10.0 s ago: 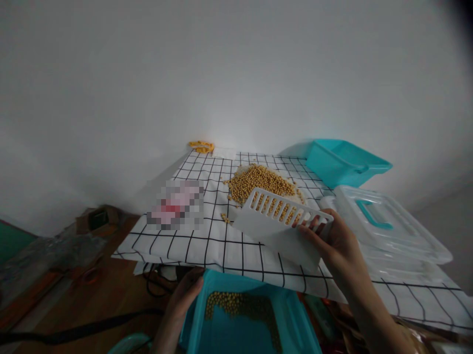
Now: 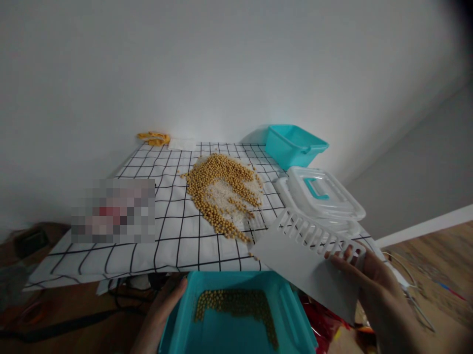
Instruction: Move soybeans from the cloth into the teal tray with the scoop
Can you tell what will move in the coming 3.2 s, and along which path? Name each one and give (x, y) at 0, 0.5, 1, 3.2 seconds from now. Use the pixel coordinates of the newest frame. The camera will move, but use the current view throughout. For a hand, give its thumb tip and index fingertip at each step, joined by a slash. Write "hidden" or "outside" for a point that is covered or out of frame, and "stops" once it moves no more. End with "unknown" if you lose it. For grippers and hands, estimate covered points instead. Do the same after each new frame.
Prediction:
right hand: (328, 254)/(339, 255) (325, 247)/(342, 253) (328, 242)/(343, 247) (322, 246)/(334, 250)

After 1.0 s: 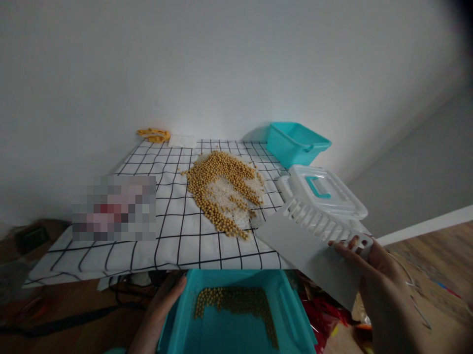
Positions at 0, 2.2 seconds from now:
right hand: (330, 241)/(345, 246) (324, 245)/(336, 249)

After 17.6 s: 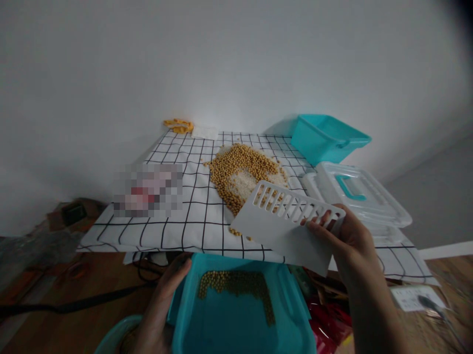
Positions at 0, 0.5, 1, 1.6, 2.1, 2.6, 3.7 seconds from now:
right hand: (307, 219)/(321, 223) (308, 221)/(322, 225) (311, 213)/(327, 218) (298, 206)/(313, 210) (283, 207)/(295, 205) (299, 210)/(313, 214) (287, 200)/(301, 203)

